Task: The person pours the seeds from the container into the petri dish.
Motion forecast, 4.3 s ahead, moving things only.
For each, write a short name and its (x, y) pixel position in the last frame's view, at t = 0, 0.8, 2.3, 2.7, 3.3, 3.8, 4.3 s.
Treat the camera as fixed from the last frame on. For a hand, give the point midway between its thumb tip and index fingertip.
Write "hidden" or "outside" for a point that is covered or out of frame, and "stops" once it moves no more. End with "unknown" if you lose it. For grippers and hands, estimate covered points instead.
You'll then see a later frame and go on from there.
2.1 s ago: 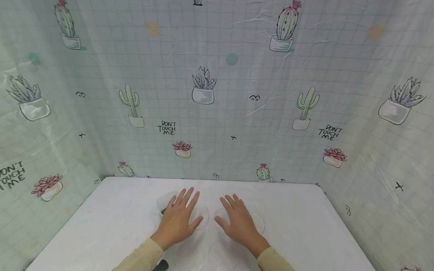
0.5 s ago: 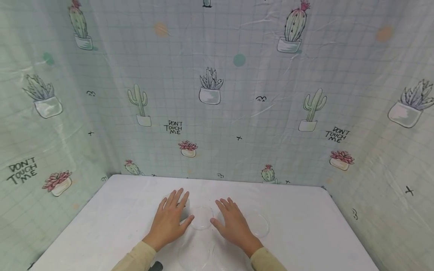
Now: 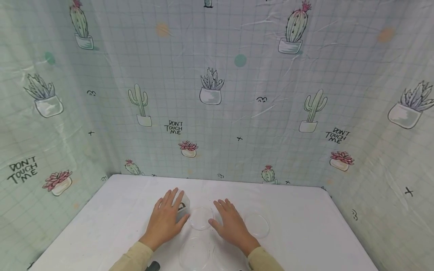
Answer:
translucent plastic seed container: (178, 204) (178, 204) (178, 205) (180, 202) (185, 201) (192, 202) (194, 203)
left hand: (184, 204) (177, 203) (171, 205) (172, 204) (178, 202) (182, 202) (187, 202)

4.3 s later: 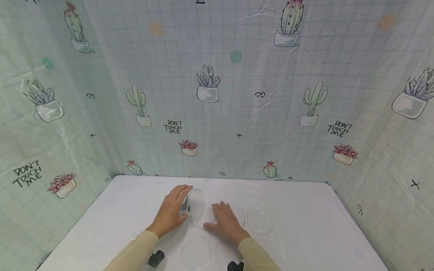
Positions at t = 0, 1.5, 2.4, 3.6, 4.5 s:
left hand: (187, 201) (195, 203) (197, 202) (193, 202) (187, 200)

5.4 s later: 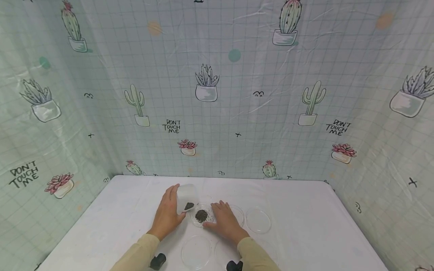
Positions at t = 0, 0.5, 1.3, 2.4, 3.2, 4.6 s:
translucent plastic seed container: (187, 199) (183, 199) (177, 200) (175, 202) stops
left hand: (180, 199) (177, 199) (170, 201) (169, 202) (172, 205) (183, 220)

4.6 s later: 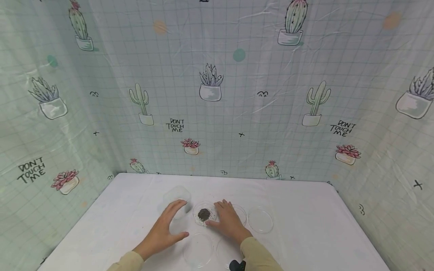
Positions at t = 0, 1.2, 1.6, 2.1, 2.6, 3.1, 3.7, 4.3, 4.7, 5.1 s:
clear petri dish lid: (198, 250) (198, 250) (199, 251) (196, 248) (192, 237) (195, 229) (200, 221) (204, 220) (204, 217) (204, 216)
left hand: (186, 218) (197, 252) (200, 255) (197, 253) (193, 240) (197, 230) (201, 224) (204, 221) stops
right hand: (209, 214) (209, 214) (209, 214) (208, 214) (208, 216) (210, 214) (217, 212) (223, 212) (227, 213) (230, 214)

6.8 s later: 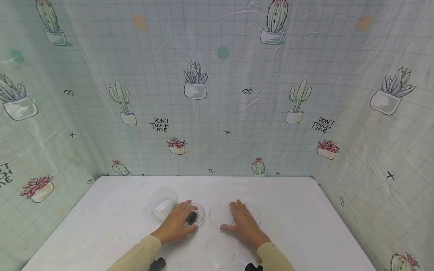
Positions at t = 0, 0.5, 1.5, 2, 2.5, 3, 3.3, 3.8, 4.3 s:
left hand: (195, 218) (196, 215) (186, 207) (179, 204) (173, 202) (169, 202) (166, 202) (162, 202) (162, 201)

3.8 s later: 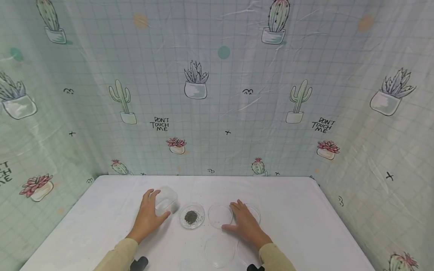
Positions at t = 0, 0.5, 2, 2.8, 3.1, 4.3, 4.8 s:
translucent plastic seed container: (165, 202) (166, 201) (179, 199) (189, 200) (192, 201) (201, 205) (204, 206)
left hand: (162, 202) (162, 201) (175, 200) (183, 201) (186, 201) (198, 204) (202, 205)

